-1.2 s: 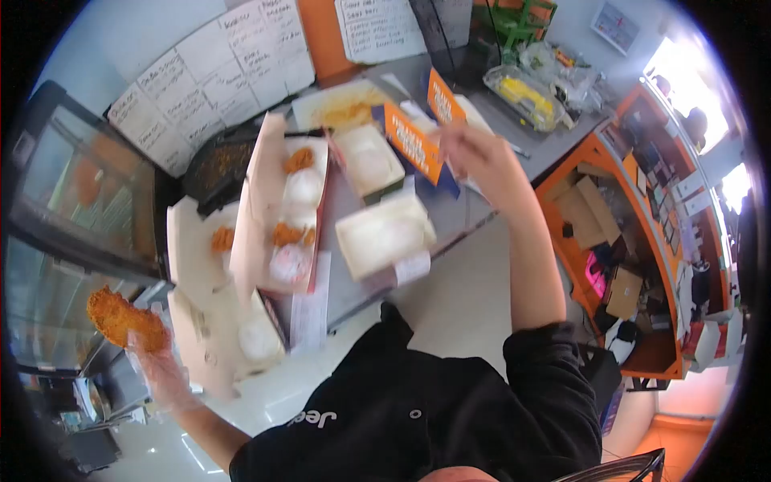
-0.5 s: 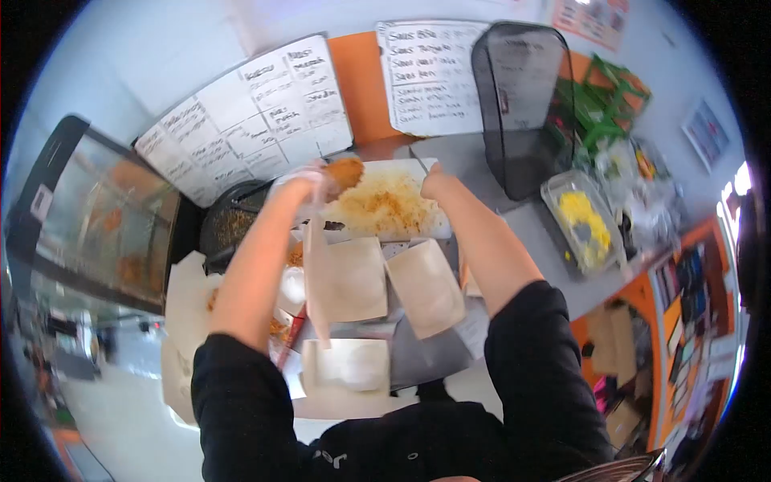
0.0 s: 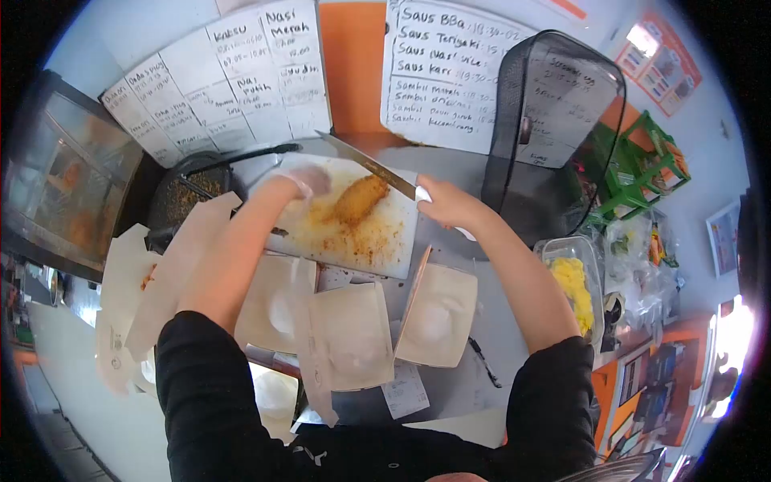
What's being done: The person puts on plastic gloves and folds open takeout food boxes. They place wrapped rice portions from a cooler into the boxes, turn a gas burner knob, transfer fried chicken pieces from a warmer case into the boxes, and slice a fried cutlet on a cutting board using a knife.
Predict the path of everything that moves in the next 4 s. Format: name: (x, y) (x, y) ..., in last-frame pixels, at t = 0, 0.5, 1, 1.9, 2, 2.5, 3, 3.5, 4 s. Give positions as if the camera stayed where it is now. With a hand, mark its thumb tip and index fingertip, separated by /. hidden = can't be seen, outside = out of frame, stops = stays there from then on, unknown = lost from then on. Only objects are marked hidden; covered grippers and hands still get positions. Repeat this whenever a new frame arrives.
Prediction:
white-handled knife: (385, 175) (368, 191) (377, 175) (378, 187) (377, 186) (368, 193) (357, 206) (359, 216) (421, 160)
left hand: (320, 190)/(324, 183) (319, 180)/(338, 152) (325, 155)/(354, 134) (326, 170)/(349, 146) (326, 176)/(349, 151) (311, 185)/(335, 151) (311, 210)/(330, 176) (314, 220)/(330, 186) (344, 216)/(371, 169)
right hand: (422, 201)/(419, 189) (396, 213)/(396, 202) (405, 199)/(408, 191) (404, 210)/(408, 201) (403, 209)/(406, 201) (403, 213)/(404, 201) (397, 223)/(395, 210) (393, 229)/(391, 217) (443, 197)/(450, 190)

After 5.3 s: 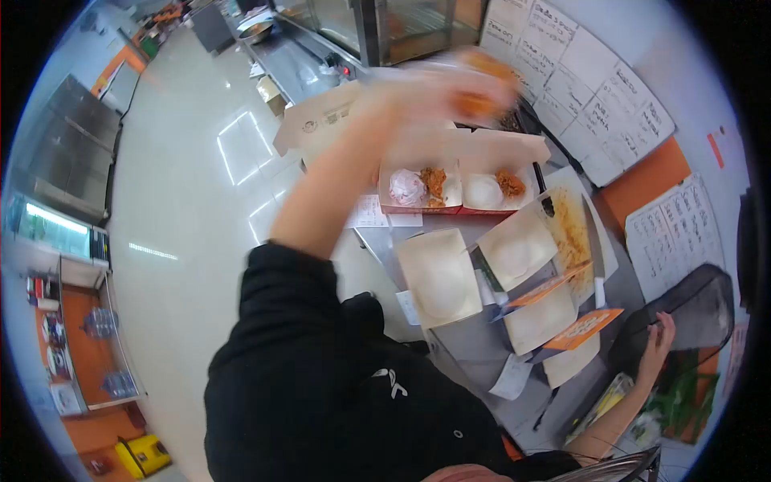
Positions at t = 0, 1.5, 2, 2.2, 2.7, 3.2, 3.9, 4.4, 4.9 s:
breaded fried cutlet: (484, 84) (365, 156) stops
long paper receipt: (408, 307) (408, 307) (467, 316) (454, 319) (442, 317) (451, 312) (439, 315) (421, 315) (429, 304)
left hand: (495, 130)/(496, 110) (393, 298)/(401, 291) (394, 295)/(399, 293) (392, 298)/(393, 300) (384, 304)/(395, 290) (411, 285)/(411, 282) (279, 292)/(289, 285) (237, 277)/(242, 274) (329, 306)/(338, 302)
right hand: (654, 325)/(658, 312) (435, 326)/(445, 322) (397, 314)/(401, 317) (403, 301)/(410, 303) (422, 328)/(422, 324) (429, 328)/(448, 323) (413, 334)/(433, 334) (390, 321)/(396, 319) (378, 334)/(387, 332)

